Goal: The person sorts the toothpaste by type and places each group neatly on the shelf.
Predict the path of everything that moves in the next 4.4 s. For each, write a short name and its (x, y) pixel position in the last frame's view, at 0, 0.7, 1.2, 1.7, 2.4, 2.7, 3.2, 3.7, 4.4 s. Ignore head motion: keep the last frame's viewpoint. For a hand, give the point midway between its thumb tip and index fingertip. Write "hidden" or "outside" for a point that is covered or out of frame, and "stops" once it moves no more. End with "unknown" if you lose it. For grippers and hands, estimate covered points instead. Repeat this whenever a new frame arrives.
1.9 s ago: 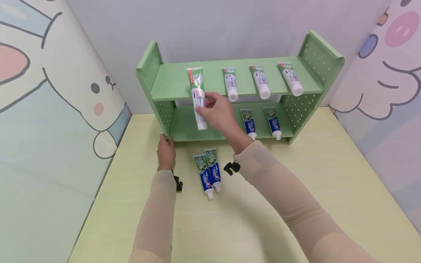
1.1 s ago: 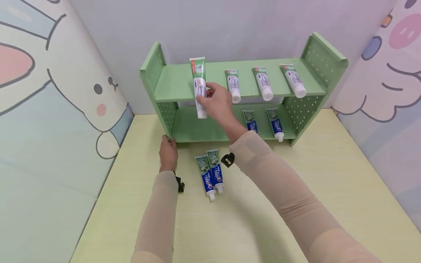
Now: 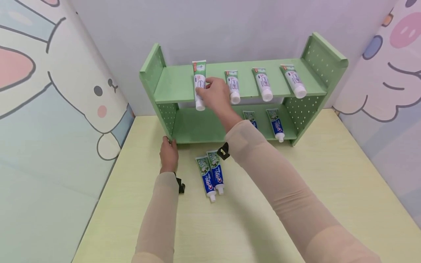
right hand: (200, 82) (199, 82) (199, 84) (198, 85) (199, 82) (200, 83) (203, 93) (205, 104) (210, 123)

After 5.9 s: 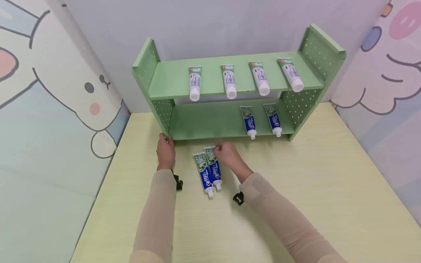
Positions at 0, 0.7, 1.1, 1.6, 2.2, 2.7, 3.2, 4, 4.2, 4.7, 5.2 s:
right hand: (214, 148) (217, 159) (215, 166) (215, 167) (214, 173) (214, 171) (214, 171) (216, 168) (217, 168) stops

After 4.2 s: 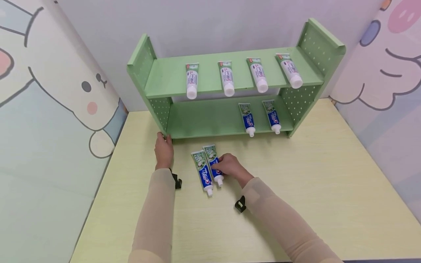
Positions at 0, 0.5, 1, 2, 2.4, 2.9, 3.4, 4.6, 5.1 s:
blue and green toothpaste tube: (214, 165) (215, 165) (217, 164) (217, 161) (216, 158) (217, 151) (219, 145) (223, 133) (223, 128)
right hand: (215, 166) (216, 165) (217, 165) (218, 162) (217, 159) (218, 151) (220, 143) (225, 132) (225, 128)

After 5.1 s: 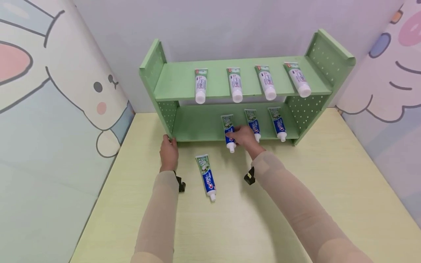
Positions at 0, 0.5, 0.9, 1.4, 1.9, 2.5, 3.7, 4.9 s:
right hand: (231, 132) (232, 129) (231, 127) (230, 126) (230, 125) (229, 126) (219, 127) (209, 142)

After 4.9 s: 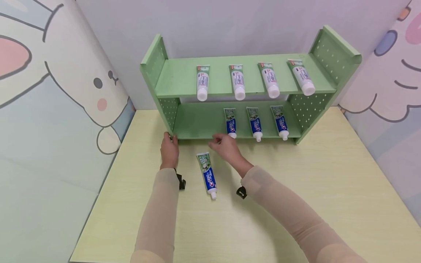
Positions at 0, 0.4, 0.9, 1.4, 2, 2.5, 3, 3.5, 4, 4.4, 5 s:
right hand: (210, 141) (208, 147) (207, 158) (208, 169) (208, 176) stops

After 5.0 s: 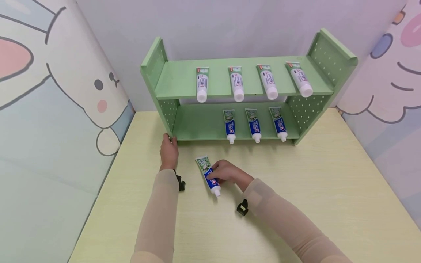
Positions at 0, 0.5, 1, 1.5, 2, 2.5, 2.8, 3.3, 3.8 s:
blue and green toothpaste tube: (209, 176) (209, 175) (209, 172) (209, 170) (208, 166) (208, 162) (207, 159) (208, 152) (207, 148)
right hand: (209, 177) (208, 175) (209, 173) (209, 170) (208, 166) (208, 162) (208, 158) (208, 151) (208, 146)

